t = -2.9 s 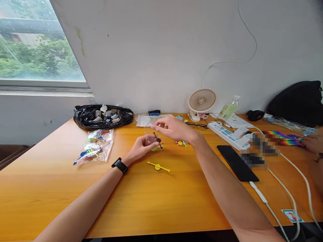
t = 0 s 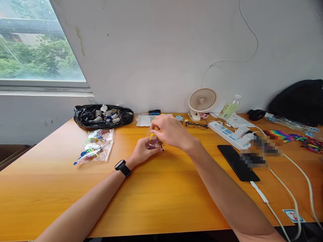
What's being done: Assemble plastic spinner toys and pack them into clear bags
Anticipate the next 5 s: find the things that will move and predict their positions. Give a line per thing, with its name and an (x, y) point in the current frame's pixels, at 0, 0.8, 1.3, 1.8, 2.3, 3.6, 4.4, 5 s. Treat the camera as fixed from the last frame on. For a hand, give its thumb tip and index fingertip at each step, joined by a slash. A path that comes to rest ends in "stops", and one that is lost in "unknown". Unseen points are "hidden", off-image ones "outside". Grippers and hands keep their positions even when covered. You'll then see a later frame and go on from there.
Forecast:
clear plastic bag of spinners: (154, 143) (158, 154) (162, 152) (162, 150) (161, 153) (157, 154) (158, 153) (160, 158)
left hand: (163, 149)/(160, 146) (163, 141)/(164, 144) (160, 149)/(159, 146) (160, 153)/(153, 151) (158, 146)/(157, 145) (154, 138)/(154, 136) (156, 140)/(154, 136) (163, 144)/(162, 139)
right hand: (154, 129)/(155, 132) (167, 137)/(165, 135) (168, 138)/(167, 139) (170, 137)/(168, 138) (167, 140)/(166, 141) (168, 141)/(166, 137) (169, 139)/(169, 137) (162, 145)/(163, 144)

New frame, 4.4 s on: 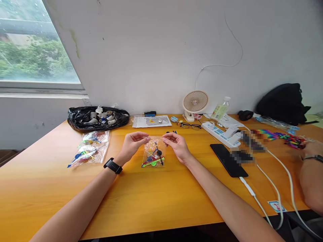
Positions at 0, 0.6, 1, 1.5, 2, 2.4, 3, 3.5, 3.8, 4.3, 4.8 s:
clear plastic bag of spinners: (153, 153) (156, 157) (153, 155) (155, 155) (153, 154) (154, 154) (155, 156) (152, 160) (152, 159) (150, 155) (114, 125)
left hand: (151, 139)/(149, 136) (158, 144)/(157, 139) (153, 140)/(153, 141) (150, 141)/(151, 139) (152, 141)/(151, 138) (151, 141)/(149, 141) (155, 143)/(155, 140) (155, 147)/(151, 149) (154, 147)/(144, 148) (150, 144)/(145, 145) (120, 125)/(119, 128)
right hand: (163, 139)/(163, 137) (157, 144)/(158, 144) (160, 142)/(160, 142) (164, 142)/(161, 139) (163, 141)/(161, 139) (163, 141)/(161, 139) (158, 145)/(157, 146) (156, 147)/(159, 152) (158, 146)/(163, 150) (164, 140)/(167, 143) (166, 142)/(167, 131)

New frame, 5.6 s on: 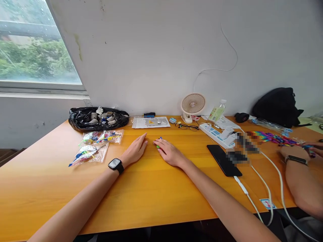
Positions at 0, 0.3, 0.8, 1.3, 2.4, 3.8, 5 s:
black spinner arrow: hidden hidden hidden hidden (160, 145) (155, 152) (156, 157)
black round spinner base: hidden hidden (148, 151) hidden (150, 154) (156, 154) (156, 158)
white round spinner base: hidden (153, 150) (154, 150) (155, 151) (152, 146) hidden (160, 143)
green round spinner base: (158, 147) (149, 155) (154, 157) (154, 157) (154, 157) (154, 157) hidden
bunch of colorful spinner arrows: (160, 140) (161, 142) (161, 145) (163, 145) (170, 143) stops
left hand: (148, 143)/(149, 135) (149, 139)/(154, 138) (150, 154)/(155, 146) (158, 162)/(164, 148) (147, 150)/(157, 146) (147, 140)/(144, 140) (146, 137)/(147, 141)
right hand: (159, 150)/(153, 143) (157, 160)/(147, 147) (169, 149)/(163, 147) (170, 148)/(165, 146) (161, 146)/(160, 148) (157, 151)/(157, 152) (158, 150)/(159, 149)

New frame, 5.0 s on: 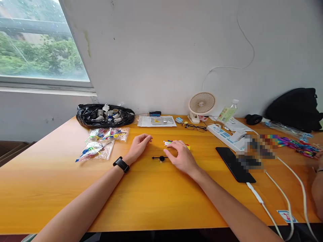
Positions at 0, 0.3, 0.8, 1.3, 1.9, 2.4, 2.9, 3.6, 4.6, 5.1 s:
white spinner arrow: hidden hidden hidden (176, 141) (176, 141) (177, 136) (173, 138) (167, 146) (173, 136) (158, 158)
white round spinner base: (167, 143) (167, 143) (167, 143) (167, 143) (167, 143) (167, 143) (167, 143) (167, 143) (154, 146) (152, 144)
left hand: (153, 136)/(153, 141) (153, 136)/(153, 141) (154, 138)/(153, 143) (155, 138)/(154, 144) (155, 139)/(155, 144) (156, 140)/(155, 144) (156, 140)/(155, 145) (156, 142)/(156, 143) (155, 146)/(159, 146) (154, 144)/(156, 143)
right hand: (165, 150)/(166, 150) (170, 142)/(171, 152) (173, 146)/(170, 145) (181, 146)/(179, 145) (181, 143)/(180, 143) (181, 138)/(179, 139) (178, 140)/(175, 140) (173, 146)/(167, 147) (174, 141)/(170, 140) (164, 153)/(159, 158)

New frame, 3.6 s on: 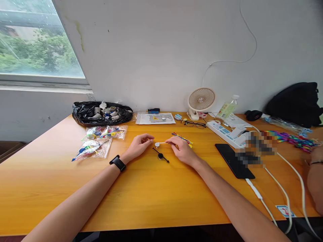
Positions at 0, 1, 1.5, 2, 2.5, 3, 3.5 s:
white spinner arrow: (166, 143) (171, 134) (156, 156) (177, 145) (158, 149) (161, 151) (163, 152)
white round spinner base: (157, 145) (153, 143) (150, 141) (161, 153) stops
left hand: (154, 140)/(155, 140) (154, 143)/(157, 143) (153, 142)/(154, 141) (162, 154)/(167, 151) (162, 151)/(162, 145) (160, 153)/(163, 154) (161, 156)/(163, 156)
right hand: (171, 143)/(165, 144) (172, 138)/(169, 137) (162, 150)/(158, 156) (177, 134)/(176, 142) (166, 144)/(164, 144) (165, 150)/(165, 149) (165, 152)/(165, 150)

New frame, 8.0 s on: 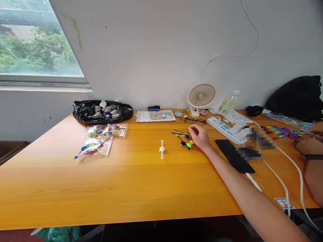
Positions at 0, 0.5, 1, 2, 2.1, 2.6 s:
blue round spinner base: (187, 136) hidden hidden (156, 157) (157, 156) (159, 148)
right hand: (189, 128)/(189, 131) (187, 135)/(186, 137) (179, 133)/(178, 134) (180, 141)/(179, 142) (182, 136)/(181, 137) (186, 135)/(184, 136)

